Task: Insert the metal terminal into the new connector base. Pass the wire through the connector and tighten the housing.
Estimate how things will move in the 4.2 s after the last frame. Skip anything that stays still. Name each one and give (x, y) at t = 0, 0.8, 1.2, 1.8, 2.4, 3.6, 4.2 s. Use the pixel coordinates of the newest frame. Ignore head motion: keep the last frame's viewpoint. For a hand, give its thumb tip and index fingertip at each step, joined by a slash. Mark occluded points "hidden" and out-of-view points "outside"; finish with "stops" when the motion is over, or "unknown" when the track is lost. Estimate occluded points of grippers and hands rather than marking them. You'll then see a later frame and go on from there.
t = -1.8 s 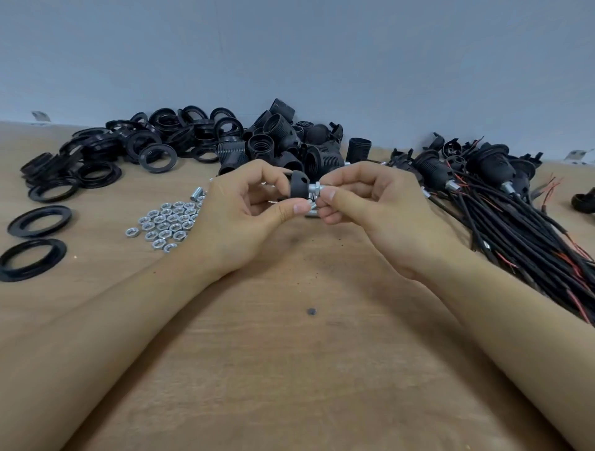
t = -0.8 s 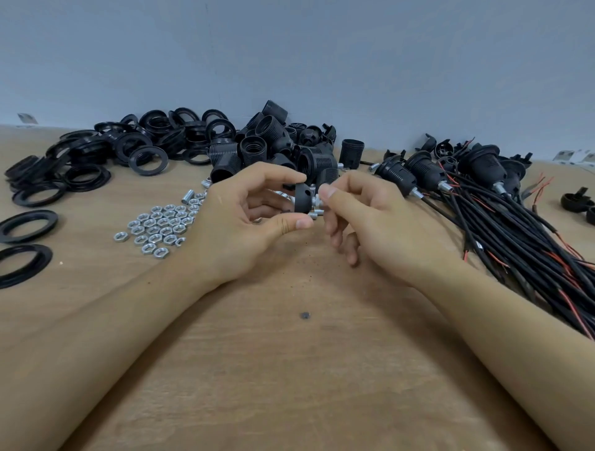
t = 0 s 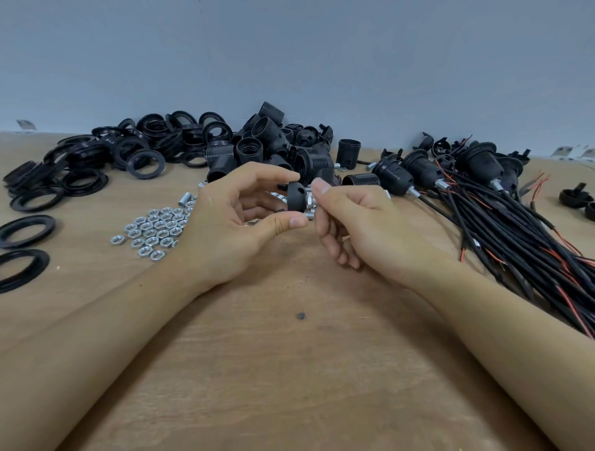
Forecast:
black connector base cap: (296, 196) (294, 195) (296, 197) (296, 195) (293, 199) (292, 199) (265, 188)
threaded metal terminal with nut: (310, 198) (313, 197) (309, 198) (311, 197) (310, 201) (309, 202) (276, 176)
black cable with red and black leads: hidden hidden hidden hidden hidden (488, 126) (442, 141)
left hand: (308, 219)/(298, 175) (307, 217)/(297, 172) (307, 217)/(299, 174) (308, 218)/(296, 172) (303, 220)/(296, 178) (304, 218)/(295, 178) (293, 199)/(281, 174)
right hand: (310, 179)/(315, 229) (312, 175)/(312, 221) (311, 183)/(318, 216) (315, 177)/(324, 223) (466, 210)/(475, 208) (488, 152)/(483, 163) (457, 107)/(453, 118)

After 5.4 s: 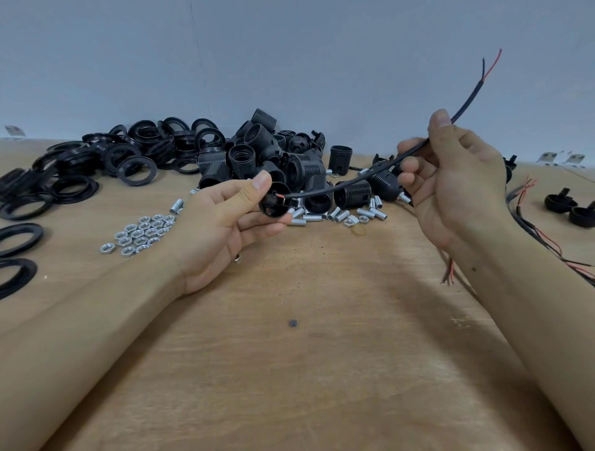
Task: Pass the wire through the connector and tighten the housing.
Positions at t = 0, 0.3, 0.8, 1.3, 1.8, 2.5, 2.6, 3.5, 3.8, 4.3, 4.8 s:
black connector base cap: (274, 200) (276, 201) (275, 201) (248, 179) (247, 196) (292, 200) (294, 196) (393, 191) (378, 195) (371, 202) (363, 211)
threaded metal terminal with nut: hidden hidden hidden hidden hidden (277, 210) (280, 207) (400, 213) (395, 216) (385, 221) (375, 226)
black cable with red and black leads: (400, 158) (394, 157) (402, 142) (384, 140) (394, 147) (372, 167) (367, 169) (397, 284) (430, 320) (426, 342) (410, 315)
black threaded socket housing: (317, 197) (317, 197) (317, 197) (317, 197) (317, 197) (317, 197) (317, 197) (317, 197) (317, 197) (293, 225) (286, 209)
loose silver metal tube: (297, 222) (297, 222) (297, 222) (297, 222) (297, 222) (297, 222) (297, 222) (297, 222) (297, 222) (284, 265) (163, 384)
left hand: (265, 176)/(280, 194) (265, 177)/(280, 192) (265, 176)/(278, 192) (231, 152)/(251, 165) (243, 144)/(249, 202) (284, 196)/(286, 203) (280, 195)/(282, 206) (271, 206)/(270, 219) (249, 197)/(251, 193) (298, 245)/(290, 204) (307, 223)/(292, 173)
right hand: (435, 112)/(426, 133) (431, 105)/(421, 128) (431, 100)/(429, 122) (381, 121)/(401, 132) (368, 138)/(392, 144) (303, 212)/(309, 178) (302, 207)/(309, 176) (376, 155)/(366, 171) (341, 177)/(345, 181) (314, 217)/(302, 196) (341, 158)/(323, 180)

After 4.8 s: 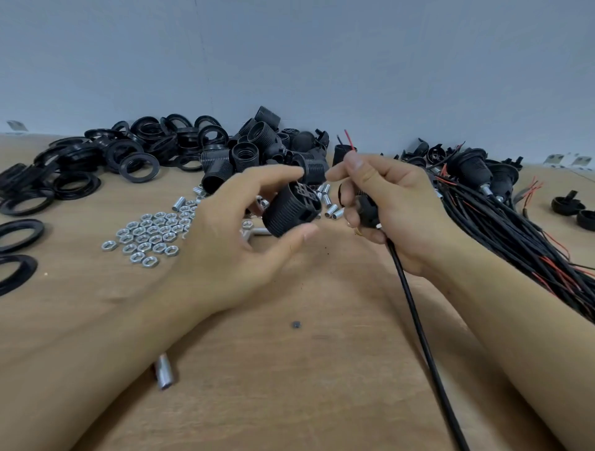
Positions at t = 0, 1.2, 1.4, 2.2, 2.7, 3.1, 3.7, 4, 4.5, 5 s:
black connector base cap: (368, 211) (363, 220) (368, 218) (367, 222) (368, 220) (375, 204) (364, 214) (353, 219) (354, 224) (350, 224)
threaded metal terminal with nut: (380, 227) (378, 239) (383, 237) (378, 241) hidden hidden hidden hidden hidden hidden
black cable with red and black leads: (416, 318) (419, 328) (418, 328) (411, 326) (417, 328) (422, 328) (426, 340) (435, 353) (445, 358) (452, 358)
black threaded socket housing: (291, 208) (259, 191) (324, 241) (286, 143) (298, 197) (296, 194) (286, 214) (283, 217) (285, 222) (283, 224)
left hand: (312, 223)/(297, 171) (287, 200)/(270, 158) (344, 250)/(334, 196) (308, 162)/(281, 116) (309, 216)/(303, 172) (304, 213)/(310, 166) (308, 223)/(296, 198) (298, 226)/(290, 202) (300, 232)/(295, 205) (297, 238)/(294, 212)
right hand: (347, 157)/(329, 179) (339, 176)/(325, 188) (348, 172)/(349, 185) (345, 177)/(343, 181) (336, 180)/(334, 188) (330, 187)/(329, 192) (313, 200)/(313, 205) (305, 208)/(306, 214) stops

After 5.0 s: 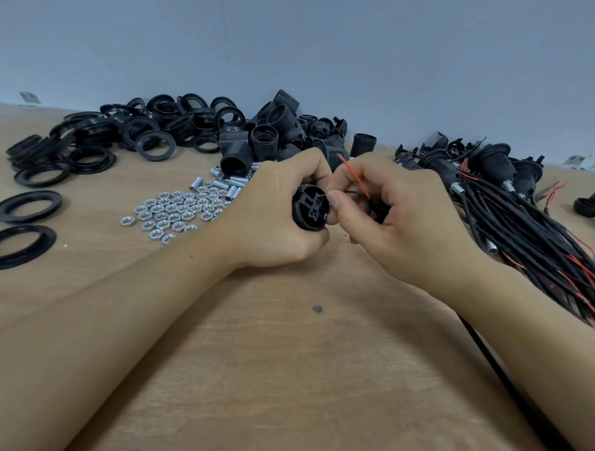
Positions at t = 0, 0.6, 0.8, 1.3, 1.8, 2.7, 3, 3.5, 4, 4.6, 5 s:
black connector base cap: (379, 210) (373, 218) (379, 212) (396, 208) (398, 199) (388, 206) (385, 210) hidden hidden hidden hidden
black cable with red and black leads: (483, 349) (493, 361) (491, 351) (487, 338) (489, 340) (525, 376) (365, 202) (360, 204) (355, 213) (502, 348) (501, 351)
black threaded socket housing: (310, 207) (313, 215) (314, 211) (320, 203) (320, 191) (313, 199) (314, 203) (316, 209) (316, 218) (321, 216) (315, 208)
left hand: (320, 223)/(320, 197) (319, 229)/(321, 207) (323, 229)/(323, 205) (347, 215)/(326, 176) (340, 205)/(348, 145) (320, 220)/(352, 167) (325, 217)/(346, 168) (330, 219)/(346, 176) (333, 232)/(348, 196) (336, 229)/(357, 187) (331, 224)/(354, 177)
right hand: (334, 195)/(332, 197) (334, 204)/(332, 208) (335, 199)/(333, 203) (344, 192)/(340, 192) (357, 176)/(346, 181) (345, 186)/(340, 193) (343, 190)/(338, 195) (339, 197)/(334, 201) (336, 212)/(334, 215) (340, 198)/(337, 198) (337, 194)/(334, 194)

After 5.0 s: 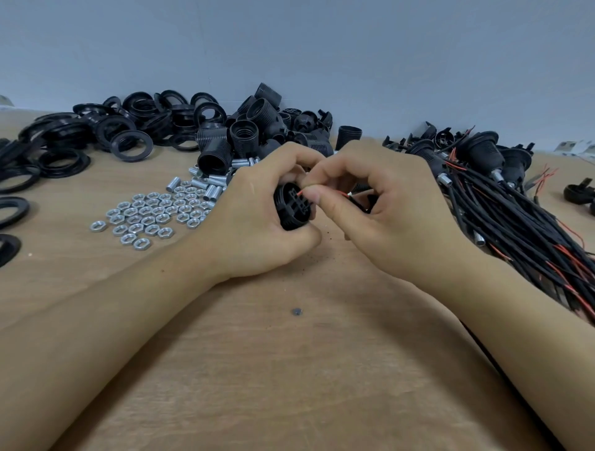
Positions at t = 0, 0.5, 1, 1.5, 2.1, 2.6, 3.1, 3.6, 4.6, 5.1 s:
black cable with red and black leads: (483, 352) (347, 205) (458, 322) (457, 325) (449, 322) (480, 341) (354, 207) (356, 208) (341, 218) (458, 313)
black threaded socket housing: (292, 206) (293, 212) (292, 214) (290, 209) (285, 197) (290, 207) (294, 214) (293, 212) (294, 229) (294, 215)
left hand: (309, 222)/(331, 171) (317, 223)/(334, 172) (313, 225)/(328, 184) (304, 222)/(327, 169) (302, 207)/(317, 152) (305, 218)/(324, 154) (306, 229)/(323, 156) (306, 229)/(325, 160) (308, 243)/(331, 194) (323, 237)/(317, 179)
right hand: (313, 190)/(310, 191) (306, 195)/(306, 198) (308, 210)/(304, 203) (311, 190)/(296, 193) (308, 191)/(305, 196) (309, 189)/(310, 189) (309, 199)/(312, 204) (311, 199)/(314, 204) (304, 218)/(307, 224) (315, 205)/(314, 205)

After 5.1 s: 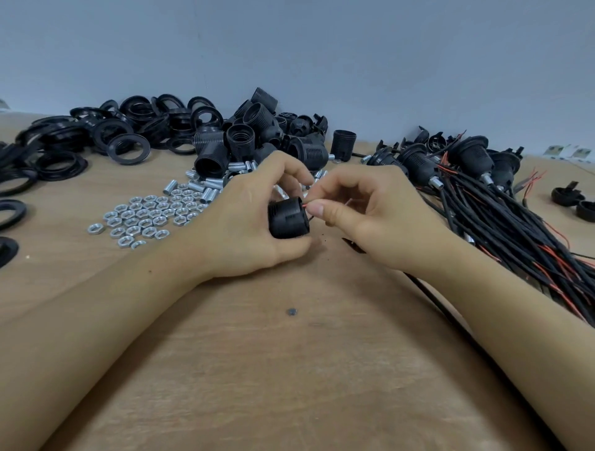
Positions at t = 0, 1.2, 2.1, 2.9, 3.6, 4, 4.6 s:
black connector base cap: (354, 245) (348, 254) (346, 248) (330, 207) (315, 206) (316, 201) (320, 210)
threaded metal terminal with nut: hidden (365, 267) (361, 264) (348, 205) hidden hidden hidden
black cable with red and black leads: (446, 312) (432, 327) (422, 330) (469, 325) (472, 311) stops
black threaded socket housing: (288, 218) (278, 203) (270, 206) (271, 206) (284, 215) (285, 209) (288, 215)
left hand: (317, 239)/(311, 183) (307, 218)/(311, 191) (300, 215)/(303, 208) (307, 217)/(303, 203) (320, 232)/(308, 183) (308, 217)/(309, 175) (314, 217)/(315, 181)
right hand: (309, 207)/(308, 208) (325, 165)/(318, 195) (362, 155)/(358, 159) (320, 217)/(309, 199) (305, 223)/(300, 206) (299, 218)/(300, 212) (299, 234)/(300, 210)

